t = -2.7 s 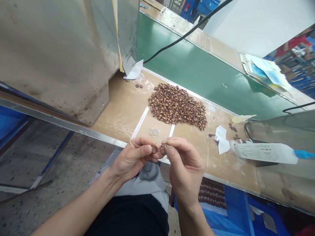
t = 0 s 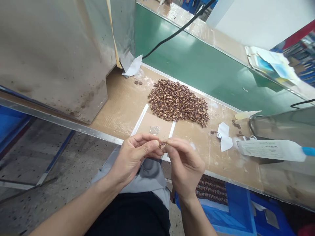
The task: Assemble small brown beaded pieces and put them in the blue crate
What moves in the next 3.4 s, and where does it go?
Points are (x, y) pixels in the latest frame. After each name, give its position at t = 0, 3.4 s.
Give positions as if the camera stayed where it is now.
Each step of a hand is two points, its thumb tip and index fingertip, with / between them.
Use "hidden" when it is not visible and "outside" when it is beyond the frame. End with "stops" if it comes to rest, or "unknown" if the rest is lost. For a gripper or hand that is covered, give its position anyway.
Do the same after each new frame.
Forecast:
right hand: (168, 146)/(166, 145) (211, 199)/(214, 205)

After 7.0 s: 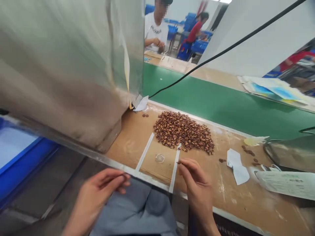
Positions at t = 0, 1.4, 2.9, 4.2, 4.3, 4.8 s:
small brown beaded piece: (179, 163) (185, 168) (158, 159) (160, 159) (164, 160) (162, 165)
small brown round disc: hidden (149, 175) (142, 164) (144, 161) (146, 163) (151, 168)
left hand: (129, 176)/(124, 177) (147, 176)/(149, 170) (140, 162)/(143, 160) (141, 162)/(144, 159) (142, 162)/(145, 160) (151, 167)/(151, 165)
right hand: (179, 167)/(178, 164) (187, 169)/(185, 168) (163, 158)/(159, 159) (166, 160)/(162, 160) (167, 160)/(164, 160) (165, 166)/(165, 164)

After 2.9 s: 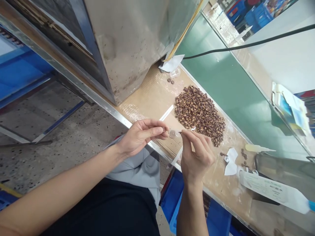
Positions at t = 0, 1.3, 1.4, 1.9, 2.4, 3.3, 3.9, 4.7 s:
small brown beaded piece: (180, 132) (183, 133) (188, 136) (186, 140) (181, 140) (179, 138) stops
small brown round disc: (166, 131) (169, 129) (171, 132) (176, 139) (180, 140) (175, 137) (176, 136) (178, 136)
left hand: (166, 129)/(167, 127) (166, 129)/(167, 127) (169, 130)/(168, 128) (179, 139)/(175, 136) (178, 137)/(173, 136) (177, 135)/(173, 135) (179, 136)/(175, 134) (181, 135)/(176, 133)
right hand: (186, 133)/(181, 133) (190, 136)/(186, 135) (192, 137)/(189, 136) (190, 142)/(189, 140) (185, 139)/(185, 138) (183, 139)/(183, 137) stops

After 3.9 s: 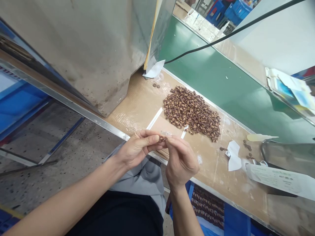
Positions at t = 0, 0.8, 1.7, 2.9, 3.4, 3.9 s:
small brown beaded piece: (164, 139) (165, 138) (223, 155) (244, 212) hidden hidden
right hand: (169, 140)/(167, 140) (169, 141)/(167, 139) (229, 158)/(226, 155) (247, 212)/(242, 209) (199, 212)/(202, 215) (198, 211)/(202, 217)

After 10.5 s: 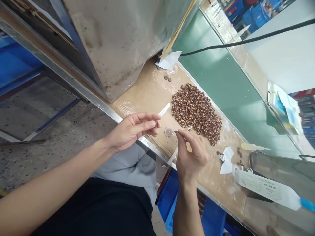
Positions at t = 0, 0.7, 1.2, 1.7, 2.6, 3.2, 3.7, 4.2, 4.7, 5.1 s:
small brown beaded piece: (175, 132) (175, 132) (174, 133) (180, 133) (188, 135) (184, 137) (179, 138) (177, 138) stops
small brown round disc: hidden hidden hidden hidden (168, 133) (174, 137) stops
left hand: (158, 124)/(160, 121) (159, 125)/(160, 122) (159, 125)/(161, 122) (159, 125)/(160, 122) (170, 132)/(171, 130) (176, 135)/(172, 137) (175, 136)/(171, 138) (176, 135)/(171, 137) stops
right hand: (180, 133)/(177, 132) (180, 134)/(177, 132) (179, 134)/(177, 133) (184, 135)/(182, 134) (193, 137)/(192, 135) (189, 139)/(189, 137) (183, 139)/(183, 137) (181, 139)/(181, 137) (181, 140)/(180, 139) (179, 141)/(180, 140)

